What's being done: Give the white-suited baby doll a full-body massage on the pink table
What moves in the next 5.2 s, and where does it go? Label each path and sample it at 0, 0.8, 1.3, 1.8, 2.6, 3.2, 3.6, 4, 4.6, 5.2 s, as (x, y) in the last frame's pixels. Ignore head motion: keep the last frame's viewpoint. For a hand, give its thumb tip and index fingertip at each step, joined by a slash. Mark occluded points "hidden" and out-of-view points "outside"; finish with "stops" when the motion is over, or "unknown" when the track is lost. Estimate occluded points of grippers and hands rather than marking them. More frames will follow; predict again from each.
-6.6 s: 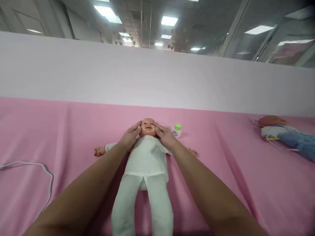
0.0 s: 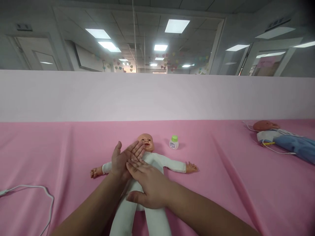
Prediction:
left hand: (123, 141)/(139, 141) (124, 142)/(142, 140) (120, 142)/(137, 140) (138, 147)/(150, 145) (138, 169)/(139, 157) (148, 194)/(155, 170) (141, 168)/(144, 156) (138, 165)/(141, 155) (135, 169)/(138, 157) (146, 171)/(149, 159)
right hand: (124, 200)/(127, 163) (129, 203)/(127, 166) (131, 198)/(130, 164) (140, 177)/(141, 151) (148, 182)/(146, 160) (157, 168)/(157, 157) (158, 169)/(156, 157) (147, 199)/(134, 190) (157, 164)/(155, 155) (157, 165)/(155, 156)

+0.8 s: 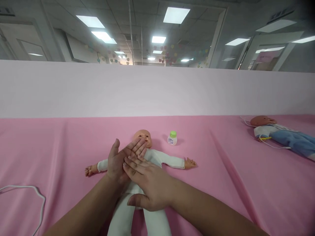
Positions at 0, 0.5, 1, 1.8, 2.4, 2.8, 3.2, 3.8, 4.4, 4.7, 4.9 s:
left hand: (120, 139)/(139, 137) (115, 139)/(134, 137) (134, 144)/(148, 141) (135, 167)/(136, 154) (145, 194)/(153, 168) (138, 165)/(141, 153) (135, 162)/(138, 152) (132, 166)/(135, 155) (143, 169)/(147, 156) (132, 159)/(132, 151) (122, 161)/(125, 158)
right hand: (125, 204)/(122, 165) (128, 198)/(126, 162) (138, 176)/(138, 148) (145, 181)/(144, 157) (155, 165)/(155, 153) (156, 167)/(154, 154) (144, 199)/(131, 189) (155, 161)/(152, 152) (155, 162)/(153, 153) (155, 163)/(153, 153) (163, 160)/(159, 155)

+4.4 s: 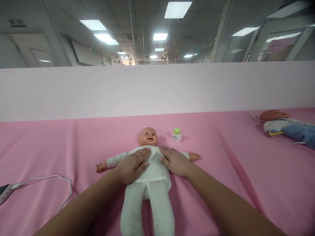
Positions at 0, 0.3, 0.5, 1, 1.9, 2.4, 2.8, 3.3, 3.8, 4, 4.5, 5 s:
left hand: (149, 164)/(152, 152) (138, 155)/(138, 148) (129, 157)/(131, 154) (107, 162)/(102, 162) (111, 149)/(110, 152) unknown
right hand: (160, 158)/(158, 149) (160, 158)/(158, 149) (168, 155)/(164, 152) (194, 167)/(193, 163) (183, 142)/(185, 145) (183, 146)/(183, 146) (183, 143)/(186, 147) (185, 148)/(182, 147) (183, 142)/(183, 148) (184, 143)/(183, 145) (183, 146)/(185, 149) (188, 147)/(185, 145)

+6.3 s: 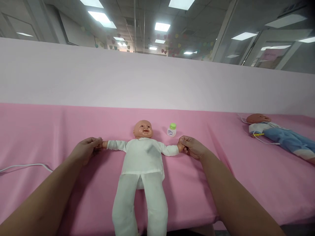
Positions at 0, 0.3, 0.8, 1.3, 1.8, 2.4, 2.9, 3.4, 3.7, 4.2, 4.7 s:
left hand: (103, 138)/(101, 143) (105, 142)/(104, 139) (104, 140)/(104, 141) (105, 141)/(104, 139) (110, 144)/(109, 144) (121, 141)/(120, 143) (130, 154)/(135, 144) (108, 139)/(110, 140) (119, 141)/(123, 137) (128, 151)/(133, 143) (108, 136)/(111, 140)
right hand: (179, 140)/(182, 144) (180, 140)/(179, 141) (178, 139)/(182, 144) (179, 138)/(176, 139) (172, 138)/(173, 137) (165, 142)/(164, 132) (158, 157)/(145, 149) (172, 140)/(173, 139) (167, 139)/(168, 130) (157, 155)/(147, 148) (173, 138)/(172, 138)

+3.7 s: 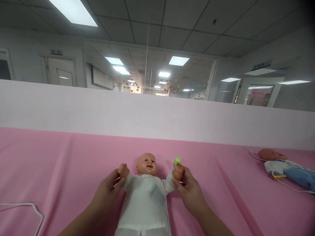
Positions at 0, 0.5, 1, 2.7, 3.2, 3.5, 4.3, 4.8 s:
left hand: (124, 177)/(128, 172) (132, 191)/(138, 180) (113, 169)/(114, 174) (117, 169)/(118, 169) (137, 195)/(141, 185) (130, 180)/(132, 177) (130, 179)/(131, 175) (136, 191)/(139, 184)
right hand: (174, 178)/(175, 166) (164, 200)/(153, 188) (182, 176)/(180, 175) (180, 173)/(183, 168) (166, 207)/(154, 198) (168, 196)/(164, 183) (173, 186)/(171, 171) (168, 202)/(160, 192)

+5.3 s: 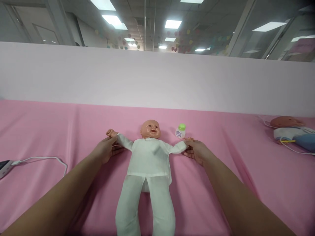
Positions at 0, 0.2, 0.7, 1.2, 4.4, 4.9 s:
left hand: (120, 135)/(121, 137) (121, 134)/(122, 135) (141, 153)/(145, 146) (126, 136)/(125, 134) (104, 235)/(108, 203) (138, 173)/(136, 158)
right hand: (183, 141)/(184, 142) (185, 137)/(189, 133) (165, 158)/(157, 155) (182, 137)/(188, 129) (172, 148)/(171, 134) (164, 160)/(153, 153)

